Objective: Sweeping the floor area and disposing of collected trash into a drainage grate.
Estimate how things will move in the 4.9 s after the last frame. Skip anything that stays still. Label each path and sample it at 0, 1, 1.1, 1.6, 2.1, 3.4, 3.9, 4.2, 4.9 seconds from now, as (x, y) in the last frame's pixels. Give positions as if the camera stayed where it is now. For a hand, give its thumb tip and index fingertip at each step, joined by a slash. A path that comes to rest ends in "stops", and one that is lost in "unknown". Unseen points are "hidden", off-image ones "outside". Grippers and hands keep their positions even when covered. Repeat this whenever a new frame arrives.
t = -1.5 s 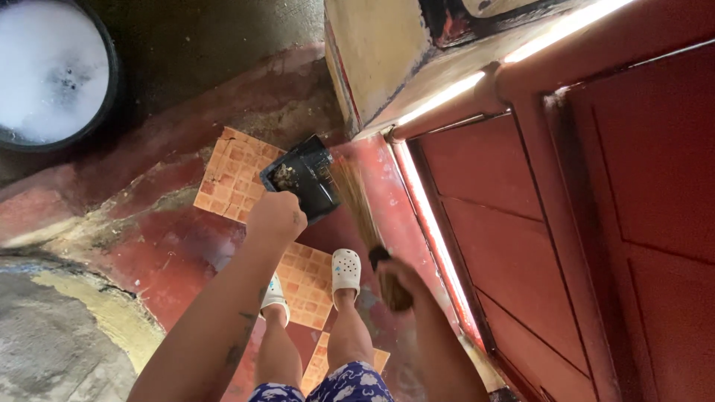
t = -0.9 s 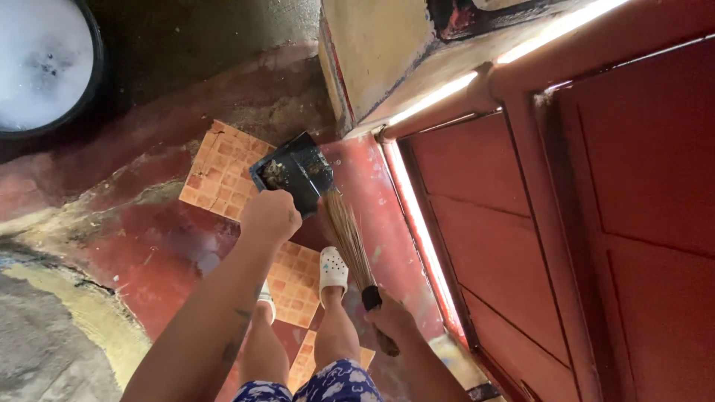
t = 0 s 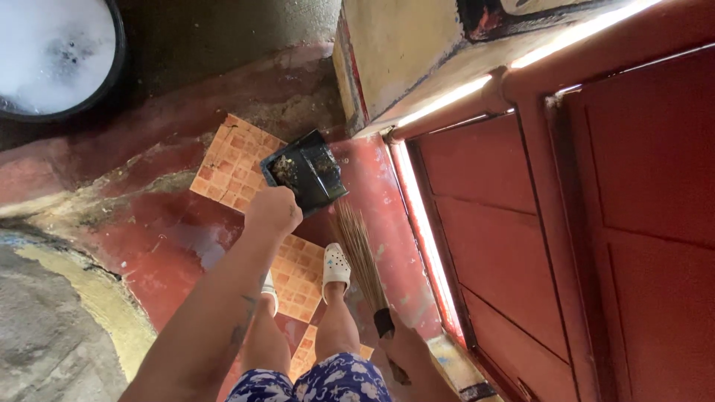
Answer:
black long-handled dustpan: (304, 173) (266, 186) (266, 184) (255, 176) (150, 38) outside outside outside outside
brown stick broom: (370, 285) (335, 231) (334, 236) (376, 218) (251, 20) outside outside outside outside
pile of dirt and paper scraps: (286, 171) (252, 184) (250, 183) (254, 179) (161, 40) outside outside outside outside
left hand: (292, 208)/(286, 207) (237, 221)/(237, 220) (242, 223)/(242, 221) (219, 229)/(231, 219) (157, 101)/(171, 91) outside outside outside outside
right hand: (380, 342)/(392, 304) (378, 296)/(366, 253) (375, 299)/(368, 256) (402, 282)/(407, 233) (292, 90)/(296, 41) outside outside outside outside

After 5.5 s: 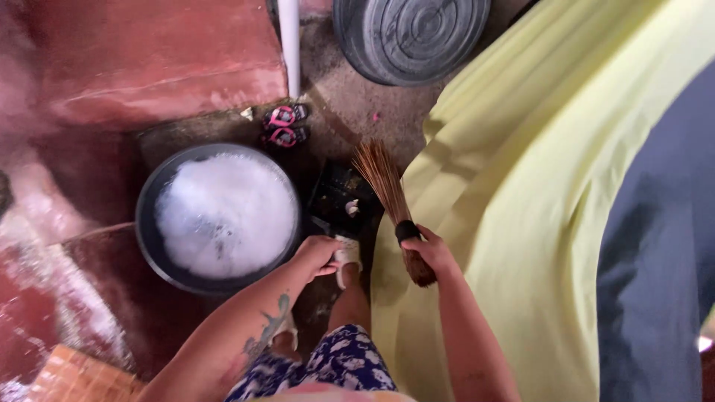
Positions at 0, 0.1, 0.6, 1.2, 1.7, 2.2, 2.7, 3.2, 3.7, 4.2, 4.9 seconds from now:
black long-handled dustpan: (343, 199) (345, 182) (337, 141) (335, 107) (335, 85) (340, 72) (336, 81) (291, 82) (191, 80) (191, 95) (240, 108)
brown stick broom: (397, 209) (398, 184) (375, 158) (365, 91) (316, 41) (352, 76) (372, 92) (365, 80) (293, 70) (299, 68) (328, 65)
pile of dirt and paper scraps: (350, 208) (349, 191) (345, 148) (343, 111) (343, 87) (348, 74) (339, 84) (297, 86) (197, 88) (196, 103) (245, 113)
left hand: (340, 246)/(341, 248) (342, 226)/(342, 229) (342, 181)/(344, 189) (340, 161)/(342, 165) (371, 131)/(371, 139) (358, 117)/(360, 123) (344, 138)/(352, 143) (272, 140)/(288, 141) (189, 119)/(207, 124) (208, 140)/(223, 141) (289, 143)/(300, 141)
right hand: (406, 244)/(415, 225) (403, 212)/(414, 194) (391, 174)/(393, 164) (382, 113)/(381, 105) (326, 57)/(327, 54) (366, 93)/(365, 82) (389, 106)/(387, 101) (394, 90)/(384, 82) (337, 73)/(324, 72) (347, 75)/(333, 70) (370, 64)/(354, 53)

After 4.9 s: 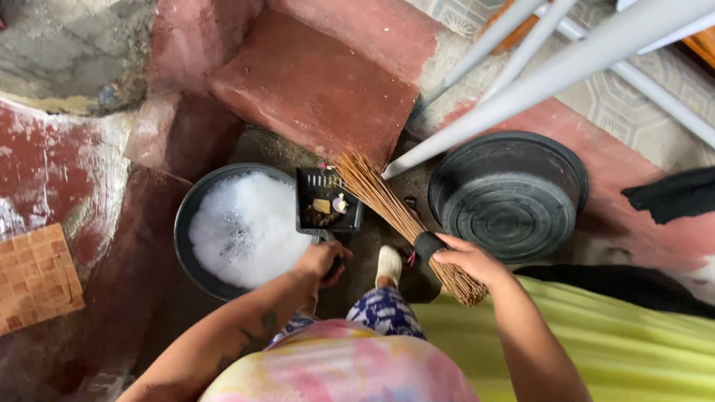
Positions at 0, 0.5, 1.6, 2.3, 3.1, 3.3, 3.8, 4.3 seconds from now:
black long-handled dustpan: (328, 201) (350, 204) (344, 219) (360, 224) (353, 303) (335, 333) outside outside
brown stick broom: (409, 228) (383, 190) (386, 213) (420, 258) (407, 361) outside outside outside
pile of dirt and paper scraps: (328, 207) (350, 206) (343, 216) (361, 229) (351, 308) (334, 338) hidden hidden
left hand: (340, 250)/(349, 254) (411, 284)/(415, 283) (372, 290)/(376, 282) (372, 302)/(373, 304) (349, 364)/(355, 371) (333, 382)/(319, 393) outside outside
right hand: (437, 256)/(432, 234) (406, 203)/(402, 190) (407, 223)/(400, 215) (441, 286)/(434, 278) (427, 400)/(407, 389) outside outside outside

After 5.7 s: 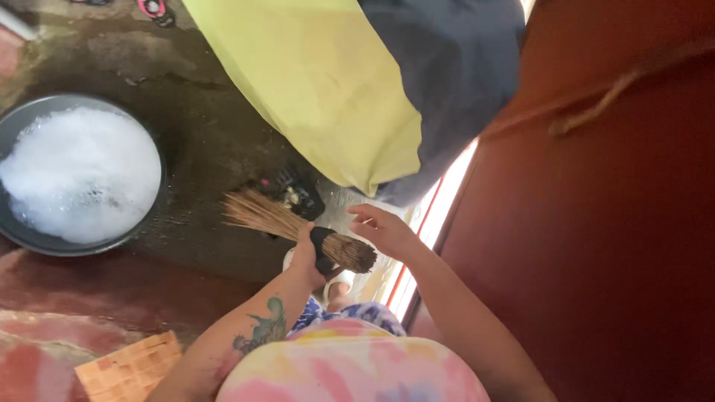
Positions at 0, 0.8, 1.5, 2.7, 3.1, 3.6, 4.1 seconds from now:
black long-handled dustpan: (290, 195) (389, 246) (383, 279) (435, 265) (447, 235) (461, 220) (462, 240)
brown stick broom: (302, 231) (378, 247) (381, 370) (427, 255) (485, 201) (496, 194) (492, 212)
red metal gate panel with bolt: (598, 212) (598, 212) (598, 212) (598, 212) (598, 212) outside (641, 347)
pile of dirt and paper scraps: (292, 197) (389, 253) (386, 274) hidden (457, 236) (470, 221) (469, 236)
left hand: (309, 220)/(330, 233) (374, 251)/(358, 283) (362, 282)/(352, 274) (525, 175)/(517, 175) (688, 8)/(700, 1) (704, 63)/(654, 82) outside/(689, 123)
right hand: (353, 227)/(349, 211) (380, 296)/(378, 279) (367, 399)/(371, 381) (432, 244)/(432, 252) (493, 186)/(490, 195) (500, 186)/(495, 190) (493, 216)/(490, 217)

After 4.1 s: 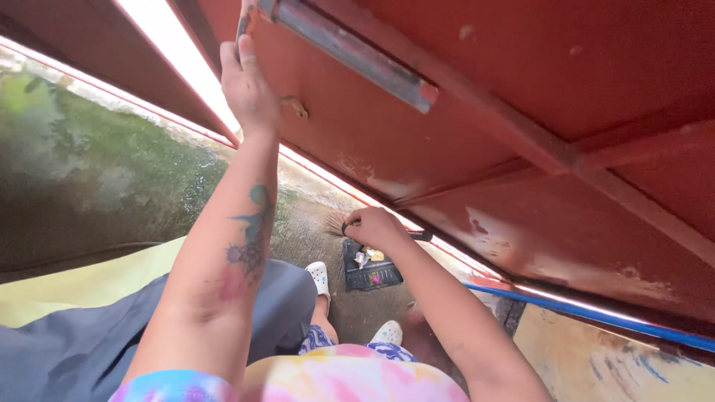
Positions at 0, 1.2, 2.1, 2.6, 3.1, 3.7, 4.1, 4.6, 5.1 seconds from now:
black long-handled dustpan: (372, 265) (392, 247) (378, 210) (335, 150) (340, 146) (321, 159) (314, 162) (303, 178) (299, 128)
brown stick broom: (344, 228) (369, 254) (458, 259) (427, 215) (348, 189) (356, 202) (384, 184) (351, 197) (354, 117)
red metal gate panel with bolt: (480, 134) (544, 135) stops
pile of dirt and paper scraps: (369, 257) hidden (375, 207) (330, 149) (335, 146) (315, 159) (308, 162) (295, 178) (300, 135)
left hand: (245, 37)/(252, 62) (427, 253)/(428, 241) (335, 209)/(338, 209) (300, 164)/(299, 163) (312, 153)/(308, 155) (296, 180)/(295, 176) (281, 187)/(284, 188) (284, 205)/(286, 201) (298, 172)/(298, 163)
right hand: (349, 233)/(349, 225) (385, 280)/(396, 258) (484, 269)/(481, 265) (425, 231)/(421, 233) (344, 206)/(347, 211) (352, 219)/(352, 223) (383, 204)/(388, 202) (373, 217)/(371, 216) (371, 125)/(370, 135)

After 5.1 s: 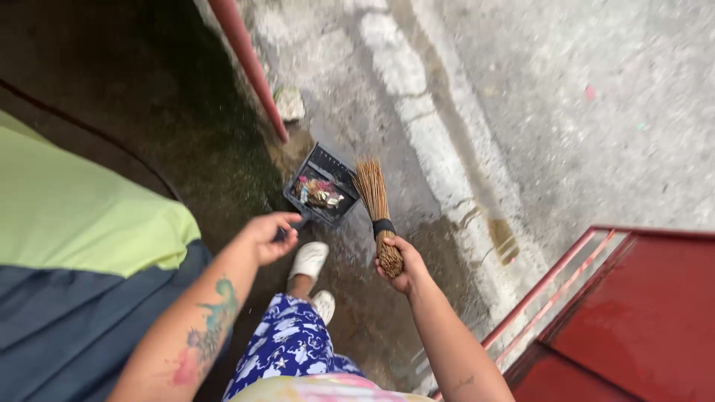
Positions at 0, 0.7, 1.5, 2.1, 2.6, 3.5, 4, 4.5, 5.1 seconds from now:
black long-handled dustpan: (323, 186) (383, 15) outside outside outside outside outside outside outside
brown stick broom: (379, 218) (450, 22) outside outside outside outside outside outside outside
pile of dirt and paper scraps: (318, 193) (381, 29) outside outside outside outside outside outside outside
left hand: (289, 227)/(296, 217) (402, 33)/(402, 34) outside outside outside outside outside outside outside
right hand: (387, 238)/(381, 243) (469, 42)/(460, 56) outside outside outside outside outside outside outside

